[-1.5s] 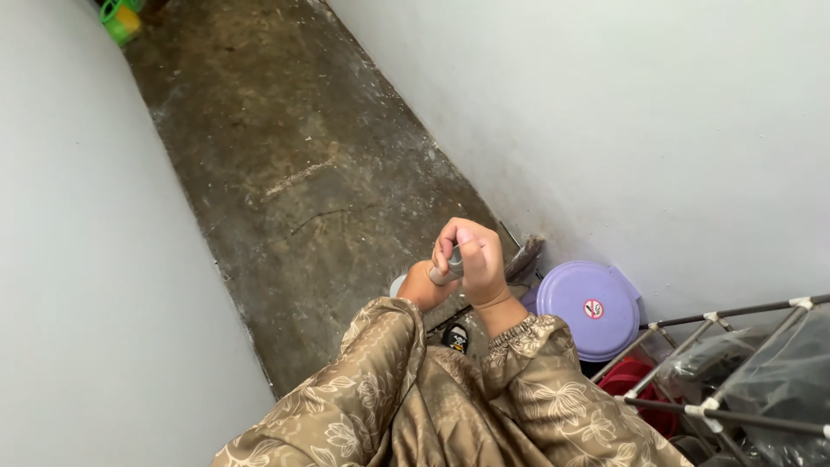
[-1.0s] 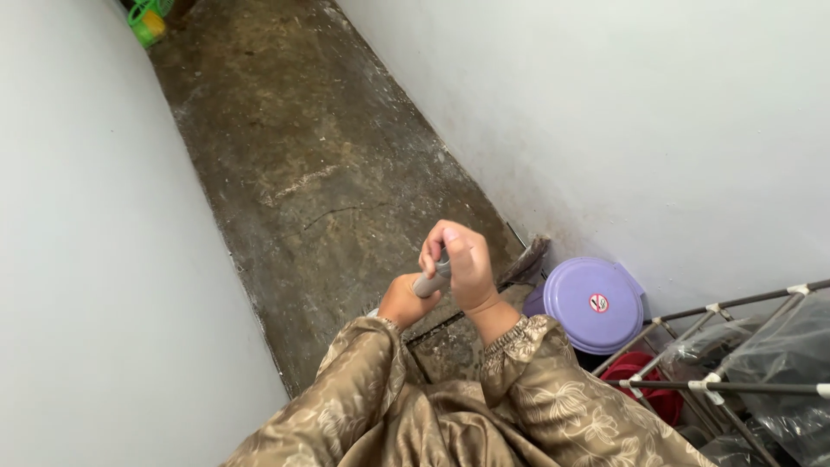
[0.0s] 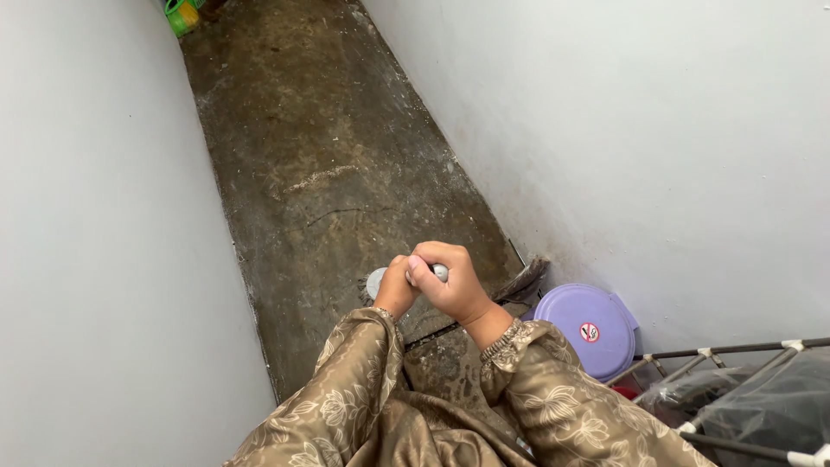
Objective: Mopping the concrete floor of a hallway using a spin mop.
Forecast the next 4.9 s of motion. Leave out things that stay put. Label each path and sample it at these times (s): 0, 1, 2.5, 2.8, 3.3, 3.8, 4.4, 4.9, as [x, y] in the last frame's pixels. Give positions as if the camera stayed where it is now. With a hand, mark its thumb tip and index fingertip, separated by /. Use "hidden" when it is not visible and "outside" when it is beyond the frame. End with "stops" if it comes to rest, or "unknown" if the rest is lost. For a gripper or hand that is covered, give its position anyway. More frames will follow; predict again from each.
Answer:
spin mop with grey handle and round white head: [410, 276] [403, 235] [374, 283] [417, 283] [478, 315] [510, 334] [542, 329] [540, 342]
left hand: [427, 279]/[424, 268] [432, 242]/[434, 231] [393, 285]/[386, 280] [435, 295]/[430, 285] [494, 328]/[492, 316] [521, 335]/[512, 322] [541, 320]/[536, 318] [549, 333]/[539, 322]
right hand: [412, 262]/[417, 275] [405, 191]/[406, 209] [391, 283]/[398, 301] [437, 296]/[439, 312] [505, 296]/[510, 324] [532, 297]/[542, 328] [577, 288]/[585, 327] [560, 294]/[577, 336]

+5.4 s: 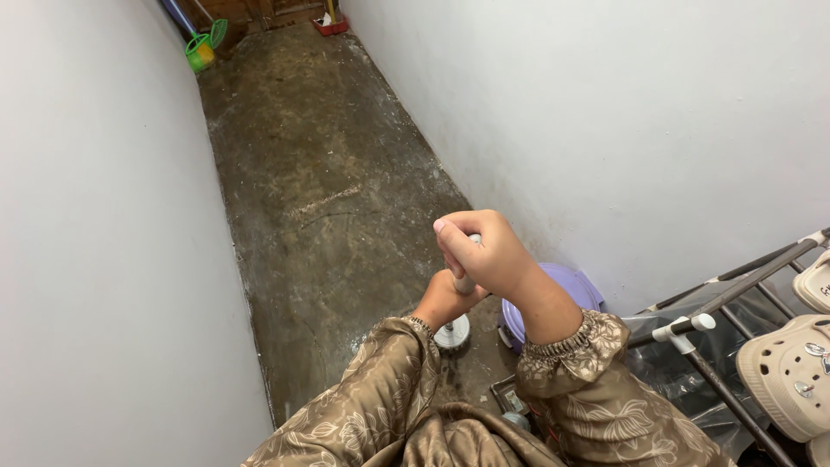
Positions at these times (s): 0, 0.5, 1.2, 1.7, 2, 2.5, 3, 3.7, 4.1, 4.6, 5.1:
spin mop with grey handle and round white head: [463, 285] [453, 291] [447, 286] [459, 291] [451, 302] [443, 304] [447, 300] [450, 295] [449, 304] [436, 323] [428, 333]
left hand: [488, 286]/[482, 285] [477, 293]/[471, 284] [470, 290]/[464, 289] [488, 295]/[476, 296] [475, 303]/[470, 305] [467, 307]/[465, 300] [472, 306]/[474, 288] [475, 301]/[475, 294] [472, 310]/[472, 306] [462, 319]/[461, 309] [453, 323]/[452, 311]
right hand: [438, 228]/[458, 260] [430, 237]/[445, 267] [428, 221]/[440, 256] [437, 206]/[446, 242] [427, 228]/[436, 265] [424, 248]/[432, 281] [442, 250]/[448, 276] [450, 246]/[448, 268] [447, 257]/[447, 279] [419, 301]/[424, 322] [393, 325]/[409, 341]

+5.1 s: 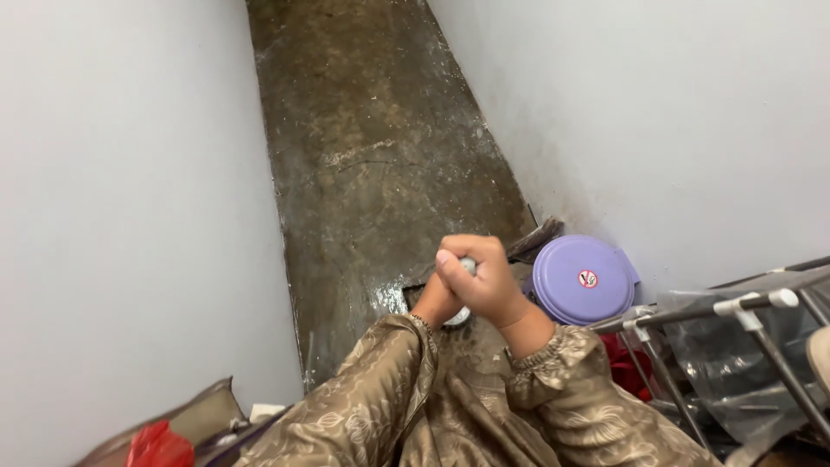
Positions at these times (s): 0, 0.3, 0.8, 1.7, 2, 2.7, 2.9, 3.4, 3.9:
spin mop with grey handle and round white head: [462, 279] [455, 270] [404, 288] [394, 330] [424, 346] [522, 430] outside outside [567, 432]
left hand: [481, 280]/[480, 269] [483, 267]/[473, 252] [439, 279]/[429, 267] [419, 323]/[417, 305] [449, 339]/[445, 327] [530, 412]/[529, 400] [550, 451]/[540, 438] outside [561, 406]/[553, 383]
right hand: [442, 256]/[454, 274] [444, 230]/[453, 263] [393, 251]/[398, 284] [383, 309]/[388, 330] [431, 334]/[438, 359] outside outside outside outside

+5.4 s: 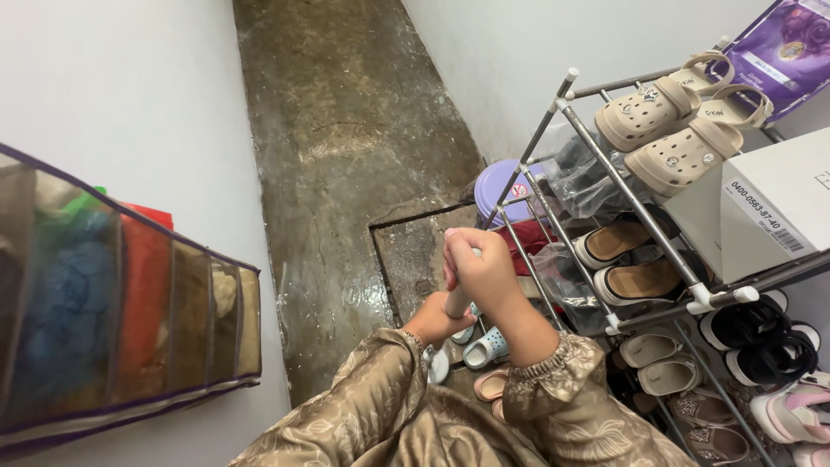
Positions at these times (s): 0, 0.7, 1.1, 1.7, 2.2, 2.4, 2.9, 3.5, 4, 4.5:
spin mop with grey handle and round white head: [454, 307] [398, 293] [357, 319] [377, 360] [388, 345] [389, 336] [385, 328] [349, 350] [328, 379] [325, 388]
left hand: [473, 322]/[463, 319] [434, 291]/[432, 270] [393, 314]/[391, 297] [413, 347]/[404, 334] [417, 338]/[414, 318] [415, 329]/[413, 317] [411, 314]/[405, 307] [376, 327]/[370, 308] [356, 347]/[349, 327] [351, 347]/[346, 328]
right hand: [450, 234]/[455, 267] [417, 210]/[421, 259] [347, 304]/[355, 328] [343, 336]/[367, 360] [367, 313]/[386, 335] [368, 304]/[386, 326] [366, 293]/[379, 312] [310, 322]/[330, 340] [270, 364]/[293, 380] [264, 371]/[285, 386]

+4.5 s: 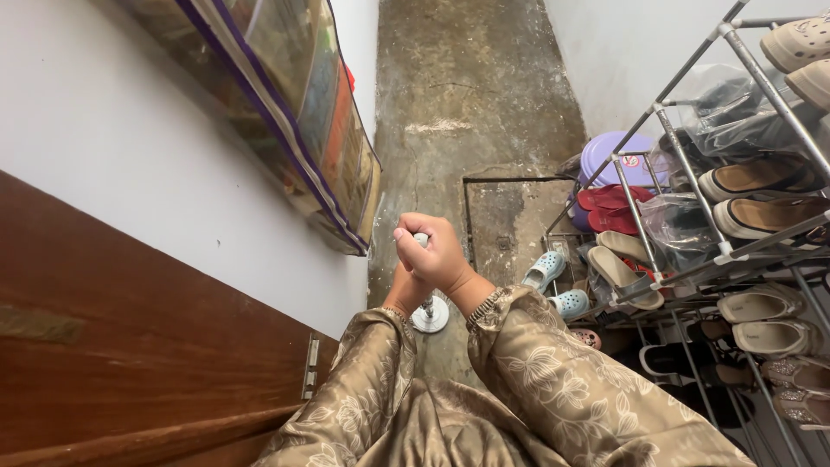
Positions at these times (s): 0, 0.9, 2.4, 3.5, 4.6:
spin mop with grey handle and round white head: [424, 278] [427, 277] [480, 268] [503, 238] [492, 237]
left hand: [443, 260]/[437, 245] [445, 265]/[439, 251] [485, 269]/[483, 269] [513, 237]/[511, 236] [505, 234]/[501, 230]
right hand: [396, 234]/[409, 251] [401, 235]/[411, 253] [491, 212]/[500, 227] [517, 208]/[541, 226] [497, 212]/[524, 225]

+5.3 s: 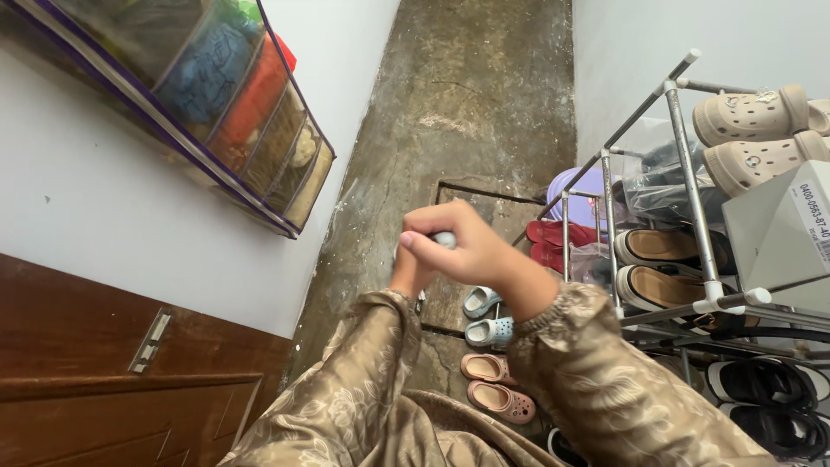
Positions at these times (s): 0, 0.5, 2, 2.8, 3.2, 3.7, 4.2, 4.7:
spin mop with grey handle and round white head: [420, 252] [378, 274] [269, 361] [262, 368] [258, 370] [261, 372] [253, 385] [257, 387]
left hand: [452, 239]/[446, 234] [404, 274]/[400, 263] [311, 347]/[315, 328] [309, 348]/[310, 333] [303, 347]/[305, 334] [309, 349]/[310, 333] [301, 357]/[304, 347] [305, 361]/[308, 348]
right hand: [406, 241]/[431, 250] [376, 258]/[382, 268] [219, 352]/[219, 363] [213, 365]/[214, 372] [202, 368]/[206, 376] [215, 372]/[215, 380] [201, 393]/[205, 399] [202, 405]/[204, 410]

